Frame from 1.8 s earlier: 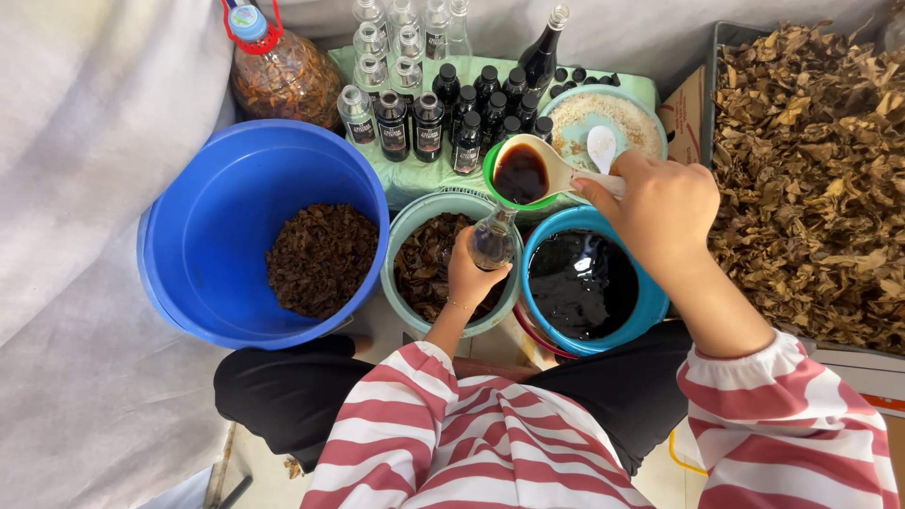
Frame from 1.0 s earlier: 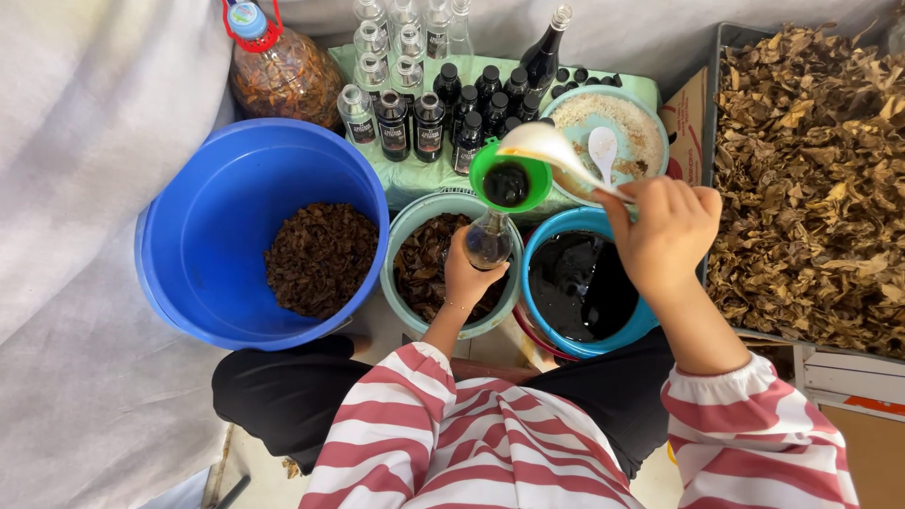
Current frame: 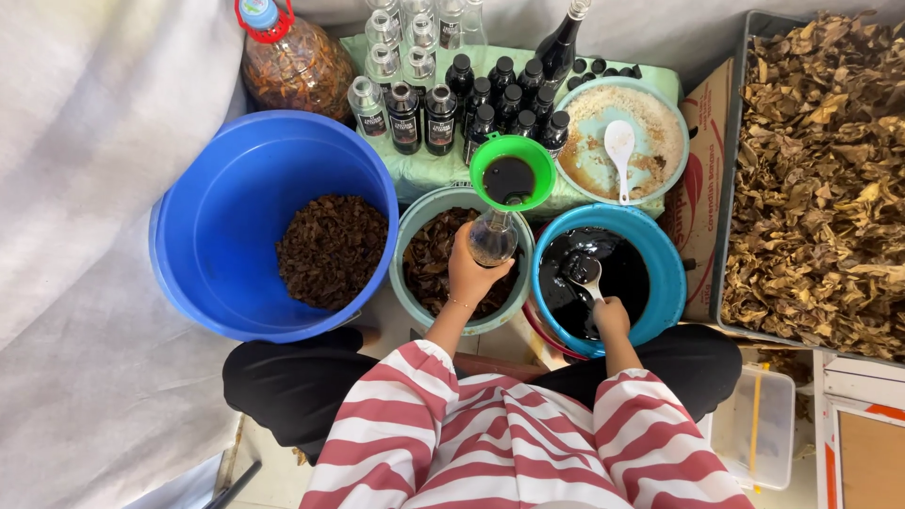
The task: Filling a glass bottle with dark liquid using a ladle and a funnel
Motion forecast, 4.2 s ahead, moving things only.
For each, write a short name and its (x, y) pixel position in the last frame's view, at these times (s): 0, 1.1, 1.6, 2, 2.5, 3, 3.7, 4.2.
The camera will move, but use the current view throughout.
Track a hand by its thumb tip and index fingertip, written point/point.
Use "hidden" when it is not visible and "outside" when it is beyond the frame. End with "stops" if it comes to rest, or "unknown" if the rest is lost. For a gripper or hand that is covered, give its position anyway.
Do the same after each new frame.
green plastic funnel: (512, 173) (534, 173) (536, 177) (537, 179) (535, 175) (505, 178) (502, 184) (510, 185)
cream plastic ladle: (590, 279) (635, 148) (586, 155) (587, 153) (597, 149) (612, 229) (603, 297) (603, 257)
left hand: (513, 259)/(475, 221) (518, 265)/(490, 227) (521, 264)/(489, 225) (523, 267)/(492, 228) (521, 266)/(489, 228) (505, 265)/(471, 229) stops
right hand: (599, 297)/(604, 301) (689, 129)/(722, 176) (622, 161)/(671, 159) (622, 162)/(675, 160) (640, 153)/(674, 170) (630, 242)/(642, 252) (614, 304)/(629, 307) (620, 270)/(629, 285)

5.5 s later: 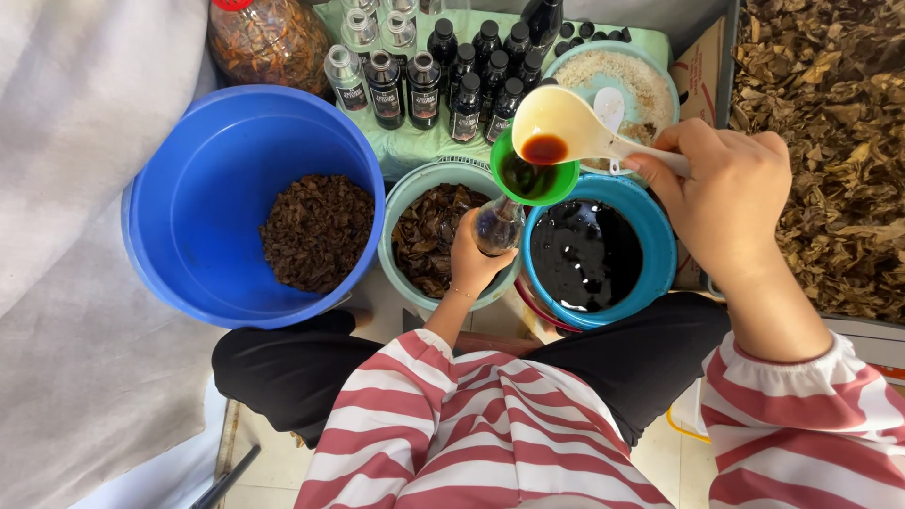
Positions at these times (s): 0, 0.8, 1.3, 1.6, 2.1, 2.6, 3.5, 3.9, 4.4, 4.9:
clear glass bottle: (498, 228) (482, 230) (482, 231) (484, 231) (487, 230) (495, 226) (495, 226) (495, 226) (483, 236) (478, 233)
green plastic funnel: (533, 170) (508, 170) (502, 170) (504, 169) (514, 166) (528, 164) (528, 164) (525, 164) (502, 177) (495, 176)
cream plastic ladle: (594, 137) (617, 241) (575, 242) (593, 219) (649, 148) (594, 120) (593, 116) (579, 138) (600, 210) (579, 255)
left hand: (514, 249)/(480, 210) (502, 248)/(463, 210) (501, 248)/(462, 211) (502, 250)/(465, 213) (505, 250)/(471, 215) (509, 250)/(476, 211) (512, 248)/(479, 210) (510, 248)/(476, 210) (505, 251)/(465, 213) (498, 249)/(458, 211)
right hand: (624, 156)/(672, 156) (629, 265)/(637, 263) (584, 263)/(586, 264) (617, 227)/(617, 240) (689, 134)/(697, 162) (636, 98)/(665, 120) (624, 115)/(683, 113) (606, 160)/(663, 158) (606, 242)/(612, 236) (584, 275)/(589, 273)

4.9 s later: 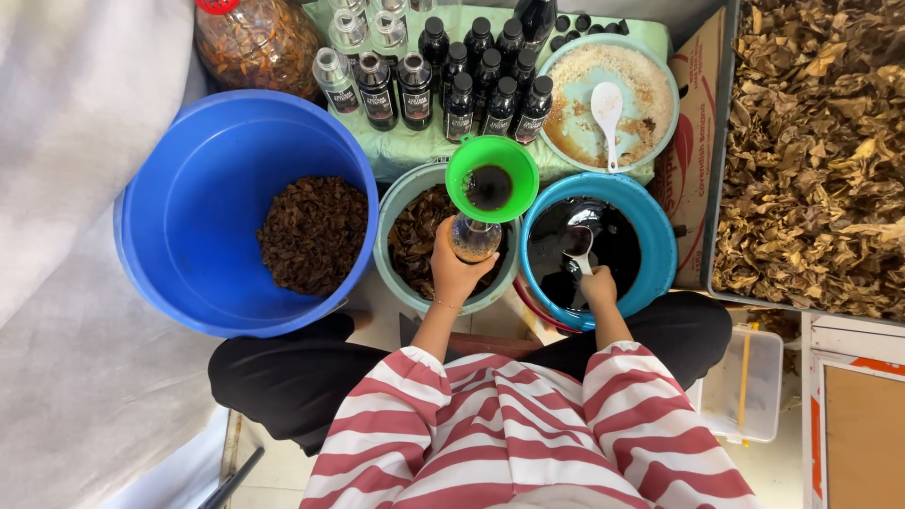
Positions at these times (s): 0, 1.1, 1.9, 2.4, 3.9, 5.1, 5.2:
green plastic funnel: (492, 178) (514, 177) (523, 180) (522, 178) (515, 173) stops
cream plastic ladle: (581, 253) (638, 158) (560, 180) (578, 162) (591, 230) (570, 165) (577, 161)
left hand: (497, 253)/(455, 215) (506, 259)/(470, 223) (510, 260)/(475, 222) (509, 260)/(474, 221) (506, 251)/(466, 211) (506, 255)/(472, 216) (506, 255)/(472, 216)
right hand: (586, 274)/(591, 271) (692, 128)/(705, 156) (634, 135)/(675, 143) (644, 135)/(702, 146) (619, 237)/(628, 243) (632, 138)/(690, 150) (638, 146)/(699, 152)

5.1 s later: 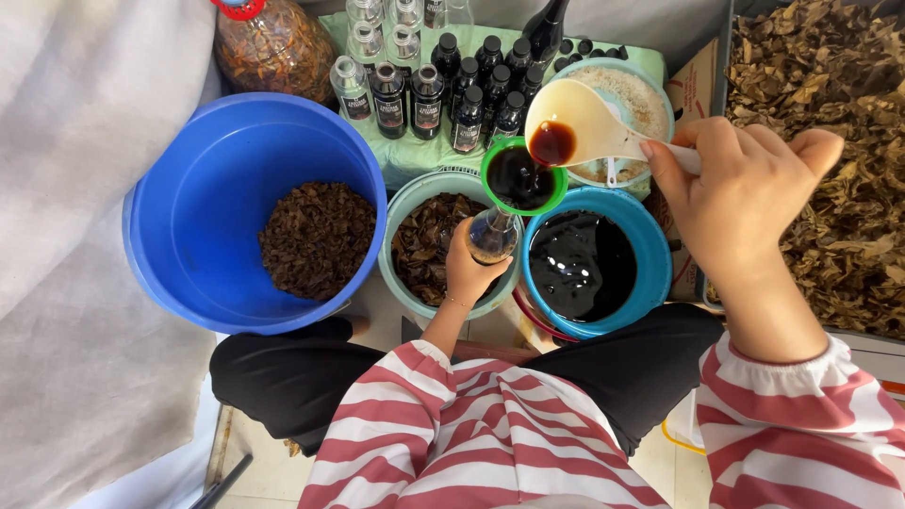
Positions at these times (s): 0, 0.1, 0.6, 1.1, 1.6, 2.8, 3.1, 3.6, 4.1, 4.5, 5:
clear glass bottle: (492, 236) (492, 236) (491, 234) (473, 215) (479, 192) (487, 200) (486, 203) (484, 212) (488, 224) stops
green plastic funnel: (523, 177) (522, 176) (520, 174) (501, 135) (512, 100) (540, 83) (529, 94) (518, 119) (528, 141) (531, 130) (548, 114)
cream plastic ladle: (605, 134) (611, 132) (629, 118) (489, 258) (491, 293) stops
left hand: (509, 257)/(477, 219) (509, 258)/(476, 219) (508, 255)/(475, 217) (494, 237)/(454, 195) (499, 218)/(456, 172) (516, 226)/(453, 183) (518, 233)/(453, 185) (510, 231)/(453, 196) (510, 241)/(464, 207) stops
right hand: (640, 140)/(692, 153) (646, 145)/(701, 154) (665, 144)/(689, 149) (521, 281)/(511, 275) (501, 276)/(497, 267) (493, 168)/(510, 152) (487, 177)/(500, 164) (503, 199)/(544, 132) (530, 211)/(570, 78) (533, 198)/(568, 72) (552, 189)/(592, 52)

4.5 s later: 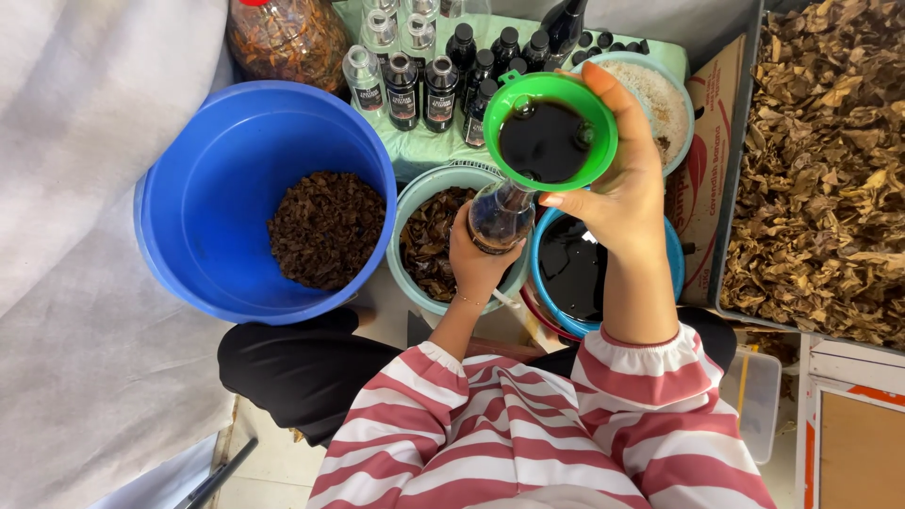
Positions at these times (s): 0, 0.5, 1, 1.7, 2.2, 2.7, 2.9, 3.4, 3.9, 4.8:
clear glass bottle: (501, 219) (503, 217) (500, 221) (483, 226) (478, 234) (475, 239) (472, 238) (474, 242) (485, 240) (489, 235)
green plastic funnel: (550, 131) (570, 116) (546, 137) (515, 146) (498, 157) (484, 162) (476, 158) (481, 177) (519, 182) (526, 178)
cream plastic ladle: (505, 300) (505, 300) (505, 300) (495, 289) (561, 225) (618, 257) (590, 254) (621, 219) (663, 157) (591, 151)
left hand: (520, 240)/(474, 204) (521, 241)/(475, 203) (520, 241)/(472, 204) (507, 241)/(450, 206) (506, 249)/(448, 213) (503, 252)/(447, 217) (501, 251)/(444, 217) (500, 251)/(446, 218) (504, 254)/(462, 223) (508, 253)/(466, 221)
right hand: (549, 203)/(592, 72) (570, 194)/(619, 52) (549, 224)/(616, 73) (503, 297)/(503, 292) (582, 271)/(577, 258) (616, 289)/(622, 286) (600, 276)/(598, 280) (645, 241)/(639, 256) (717, 169)/(715, 195) (668, 149)/(694, 163)

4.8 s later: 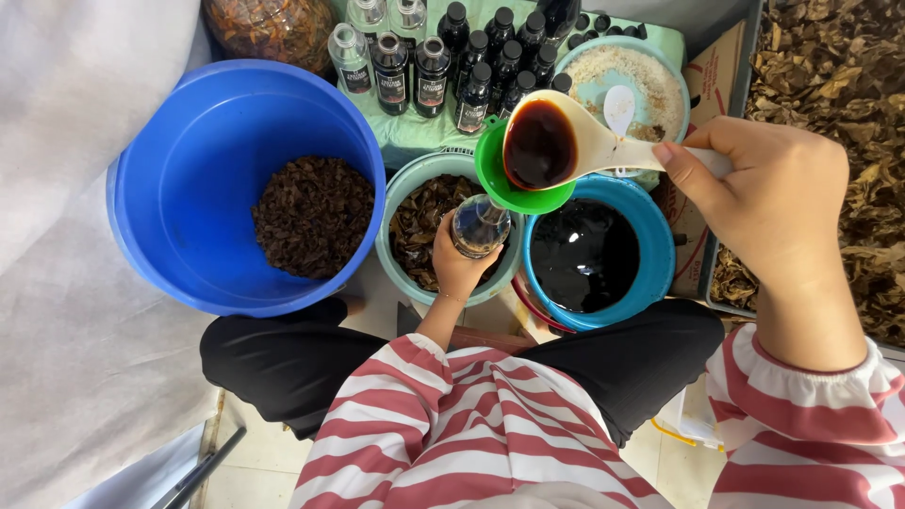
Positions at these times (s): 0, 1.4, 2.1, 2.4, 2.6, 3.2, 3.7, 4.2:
cream plastic ladle: (585, 146) (635, 123) (574, 245) (595, 226) (625, 200) (670, 120) (597, 143) (598, 134)
right hand: (665, 146)/(691, 160) (661, 162)/(661, 176) (586, 264)/(586, 272) (625, 242)/(619, 257) (662, 215)/(657, 236) (755, 105)/(747, 129) (671, 114)/(696, 147) (675, 113)/(730, 160)

